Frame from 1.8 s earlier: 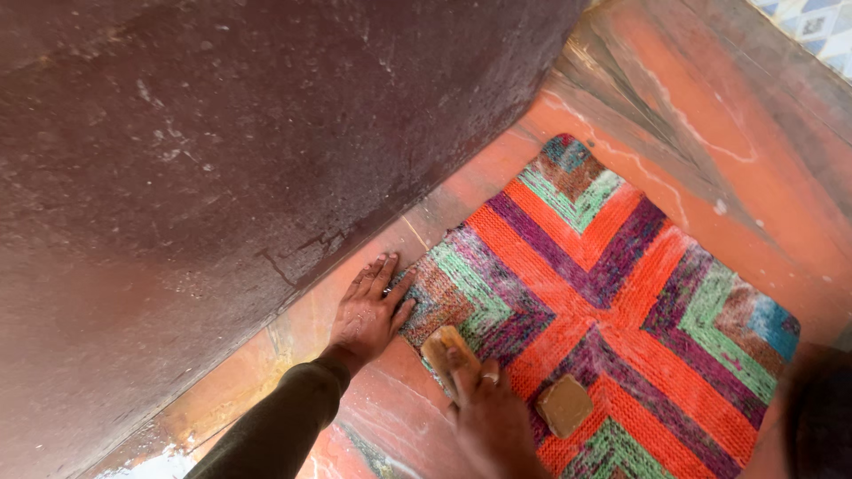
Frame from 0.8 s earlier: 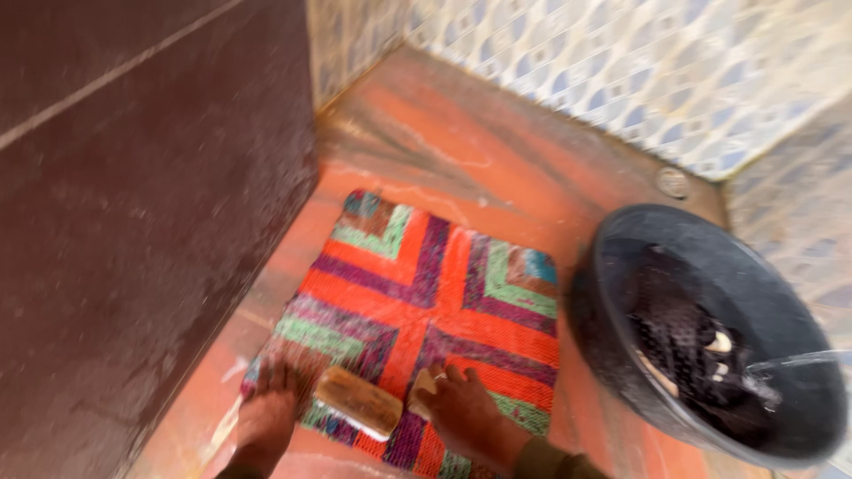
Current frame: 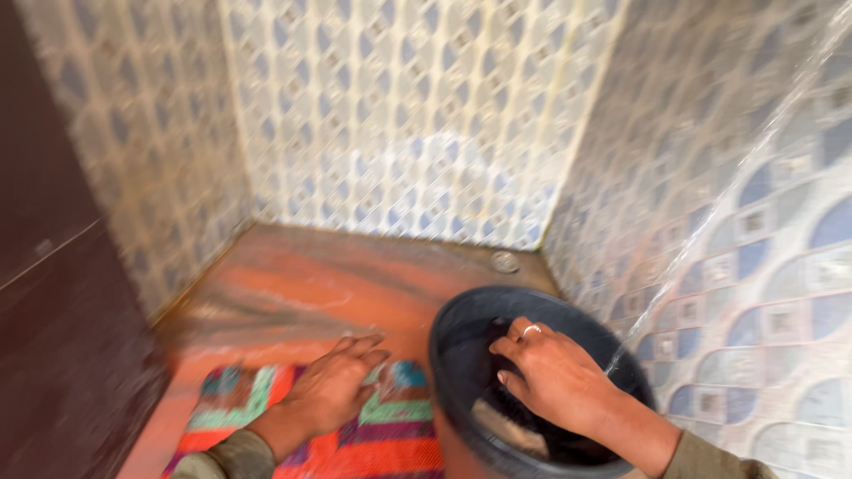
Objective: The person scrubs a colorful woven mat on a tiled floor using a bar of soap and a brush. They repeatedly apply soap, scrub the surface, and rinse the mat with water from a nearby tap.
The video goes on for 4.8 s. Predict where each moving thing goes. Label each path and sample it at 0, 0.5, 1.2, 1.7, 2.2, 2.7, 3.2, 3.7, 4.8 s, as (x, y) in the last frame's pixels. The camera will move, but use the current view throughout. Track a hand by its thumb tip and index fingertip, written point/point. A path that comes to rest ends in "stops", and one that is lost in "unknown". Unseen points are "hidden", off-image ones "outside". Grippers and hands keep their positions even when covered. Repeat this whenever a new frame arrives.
wooden scrub brush: outside outside outside outside outside outside outside outside (267, 429)
left hand: (366, 389)/(383, 351) (608, 261)/(623, 217) outside outside outside (648, 179)/(632, 151) (380, 359)/(383, 317) outside/(246, 458) outside
right hand: (503, 375)/(494, 347) (682, 218)/(681, 196) outside outside outside (643, 133)/(634, 107) (404, 332)/(397, 314) outside/(239, 447) (240, 438)/(229, 420)

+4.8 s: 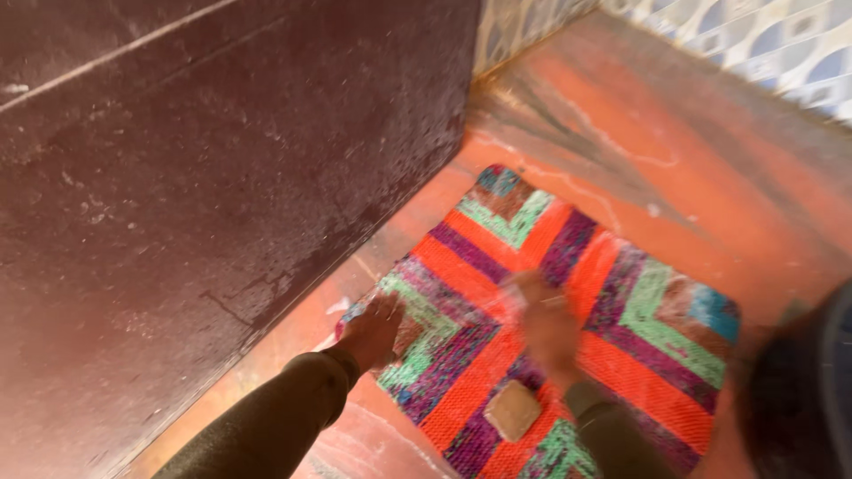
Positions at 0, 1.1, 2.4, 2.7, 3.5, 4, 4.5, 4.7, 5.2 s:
wooden scrub brush: (532, 297) (431, 329) (482, 305) (527, 309) (455, 316) (558, 293) (534, 275) (541, 285) (443, 347)
left hand: (393, 365)/(400, 300) (379, 358)/(389, 298) (372, 371)/(384, 299) (373, 374)/(385, 301) (375, 379)/(387, 297) (377, 374)/(388, 297) (377, 367)/(388, 292) (385, 368)/(393, 291) (454, 324)/(426, 283)
right hand: (523, 301)/(520, 277) (444, 348)/(429, 312) (478, 321)/(455, 287) (508, 317)/(503, 279) (451, 336)/(458, 310) (517, 307)/(512, 274) (526, 293)/(525, 267) (525, 297)/(528, 270) (513, 307)/(527, 287)

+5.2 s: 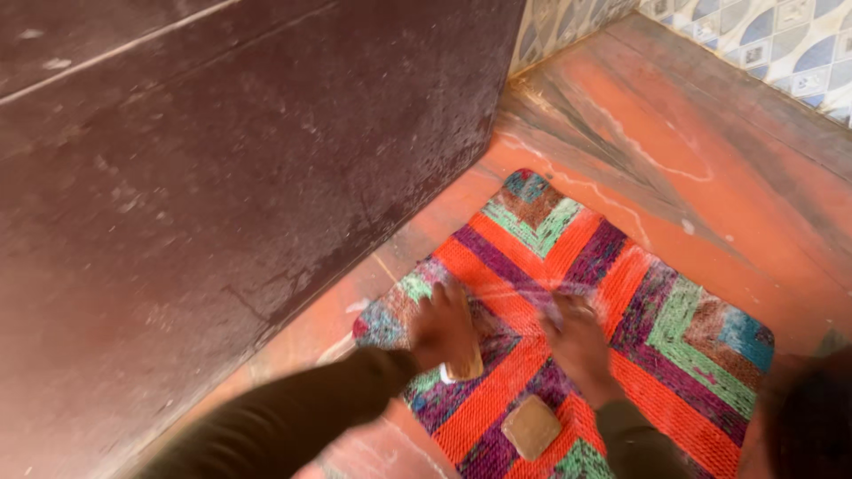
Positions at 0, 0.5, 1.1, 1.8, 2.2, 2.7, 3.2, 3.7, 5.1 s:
wooden scrub brush: (461, 349) (511, 326) (498, 278) (530, 338) (448, 238) (446, 228) (504, 246) (557, 299) (534, 319)
left hand: (473, 325)/(446, 281) (504, 355)/(523, 305) (494, 293)/(494, 262) (521, 349)/(532, 315) (443, 261)/(443, 220) (442, 248)/(447, 215) (504, 261)/(508, 231) (542, 294)/(531, 278) (533, 308)/(528, 309)
right hand: (535, 311)/(550, 291) (539, 310)/(546, 289) (548, 306)/(554, 288) (575, 300)/(571, 289) (577, 301)/(577, 290) (578, 300)/(578, 288) (576, 300)/(576, 287) (584, 301)/(583, 290) (553, 301)/(556, 282)

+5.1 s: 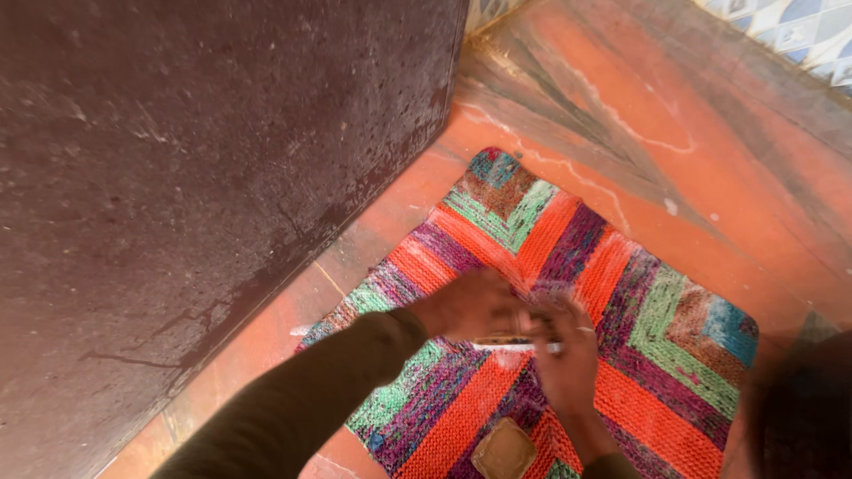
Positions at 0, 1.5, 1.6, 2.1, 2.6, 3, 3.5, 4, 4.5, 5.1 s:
wooden scrub brush: (514, 338) (507, 275) (553, 222) (530, 253) (484, 294) (524, 228) (558, 184) (550, 180) (509, 165) (494, 140)
left hand: (512, 325)/(508, 323) (470, 249)/(473, 214) stops
right hand: (534, 321)/(539, 296) (518, 296)/(512, 255) (546, 239)/(544, 217) (528, 262)/(532, 230) (496, 305)/(493, 266) (521, 237)/(526, 206) (549, 195)/(571, 166) (536, 191)/(555, 169) (501, 183)/(528, 149) (488, 152)/(504, 125)

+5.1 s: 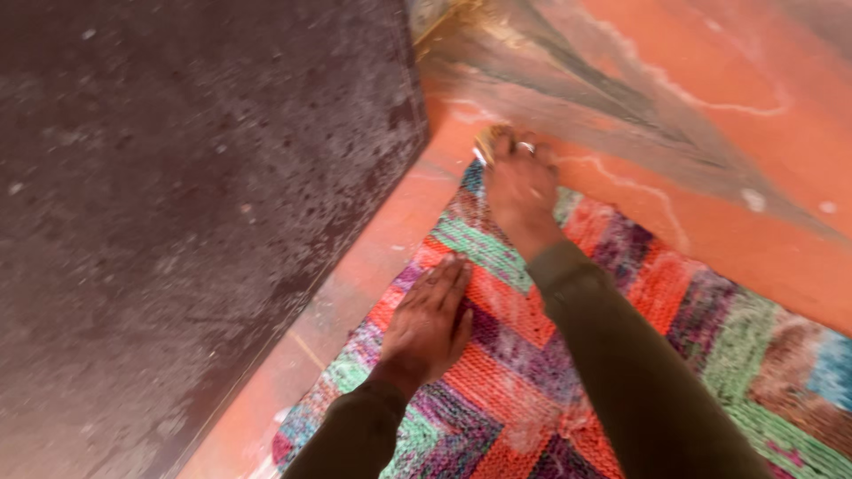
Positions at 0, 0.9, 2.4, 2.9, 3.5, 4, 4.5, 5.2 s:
wooden scrub brush: (494, 149) (473, 244) (588, 368) outside outside outside outside outside
left hand: (467, 310)/(464, 261) (462, 304)/(455, 261) (448, 334)/(429, 286) outside outside outside outside outside
right hand: (488, 167)/(505, 128) (464, 273)/(467, 219) (585, 404)/(601, 350) outside outside outside outside outside

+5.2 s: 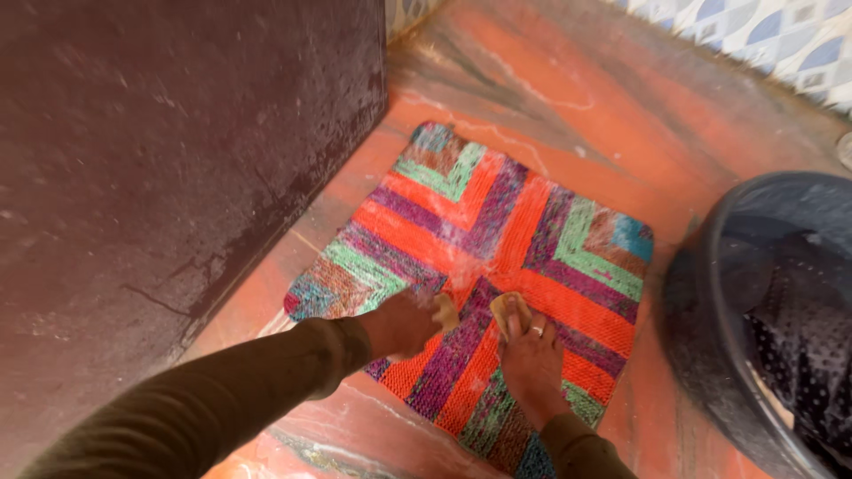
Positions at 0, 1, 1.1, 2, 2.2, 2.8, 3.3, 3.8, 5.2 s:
wooden scrub brush: (511, 318) outside outside (515, 310) (538, 295) (512, 293) (527, 305) (491, 295) (427, 388)
brown bar of soap: (443, 313) hidden hidden (447, 293) (423, 277) (372, 250) stops
left hand: (422, 345)/(434, 326) outside outside (448, 336)/(480, 317) (408, 304)/(430, 294) (407, 332)/(410, 292) (421, 336)/(417, 293) (428, 348)/(432, 301) (398, 341)/(401, 317)
right hand: (502, 341)/(514, 299) outside/(516, 475) outside/(495, 467) (506, 335)/(517, 294) (525, 310)/(543, 275) (504, 310)/(523, 284) (516, 322)/(539, 295) (493, 321)/(504, 282) (445, 422)/(432, 377)

